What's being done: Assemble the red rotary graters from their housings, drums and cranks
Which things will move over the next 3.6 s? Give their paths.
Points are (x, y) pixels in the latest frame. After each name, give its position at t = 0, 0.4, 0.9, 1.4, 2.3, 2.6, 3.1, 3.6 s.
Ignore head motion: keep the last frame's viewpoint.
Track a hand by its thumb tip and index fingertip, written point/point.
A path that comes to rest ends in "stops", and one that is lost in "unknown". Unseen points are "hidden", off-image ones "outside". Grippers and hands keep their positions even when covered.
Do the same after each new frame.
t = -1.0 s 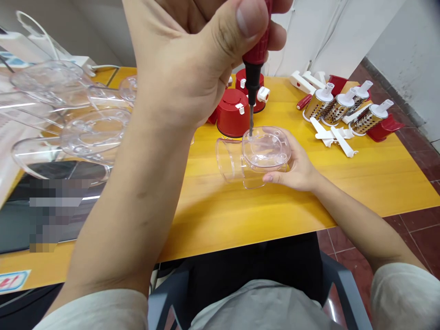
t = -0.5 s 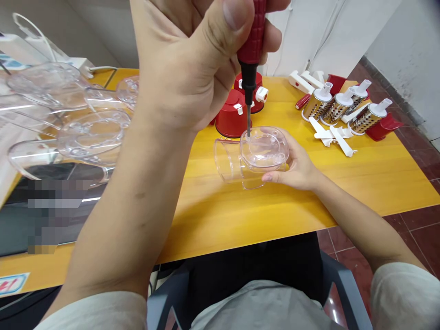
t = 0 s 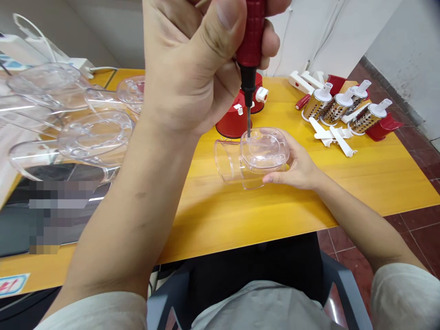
red and black screwdriver: (249, 57) (249, 58) (246, 57) (250, 43) outside outside outside outside
right hand: (261, 187)/(254, 133) (261, 189)/(254, 133) (260, 191)/(253, 133) (275, 197)/(262, 120) (284, 29)/outside unknown

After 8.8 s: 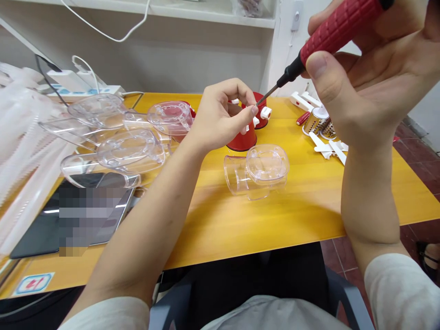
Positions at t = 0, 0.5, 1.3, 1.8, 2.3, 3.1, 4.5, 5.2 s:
red and black screwdriver: (321, 44) (321, 39) (313, 55) (295, 76) (297, 82) stops
small metal screw: (256, 106) (260, 111) (279, 146) (277, 152) stops
left hand: (269, 104)/(250, 110) (276, 116)/(255, 115) (258, 154)/(266, 154) (261, 155)/(268, 152) (260, 165)/(267, 160) (261, 163)/(264, 163) stops

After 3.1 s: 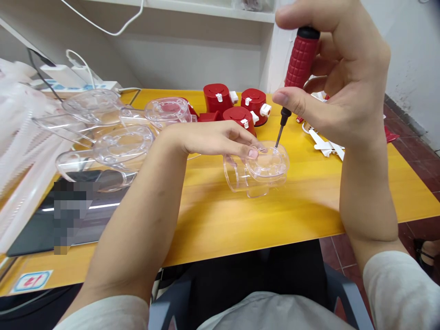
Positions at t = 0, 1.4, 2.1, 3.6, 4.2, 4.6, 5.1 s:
right hand: (276, 96)/(271, 36) (287, 86)/(272, 25) (299, 85)/(270, 23) (298, 87)/(274, 19) (289, 79)/(277, 29) (293, 81)/(273, 32) (294, 89)/(281, 32)

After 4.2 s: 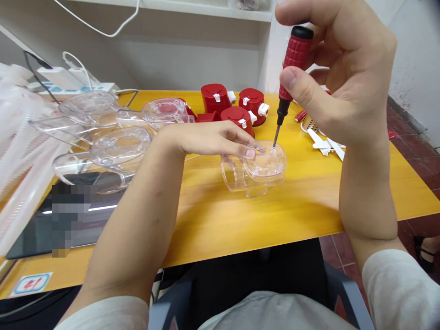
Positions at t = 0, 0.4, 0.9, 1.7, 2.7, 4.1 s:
right hand: (284, 79)/(271, 28) (288, 80)/(267, 32) (290, 89)/(274, 31) (290, 83)/(272, 36) (285, 83)/(270, 37) (287, 85)/(265, 41)

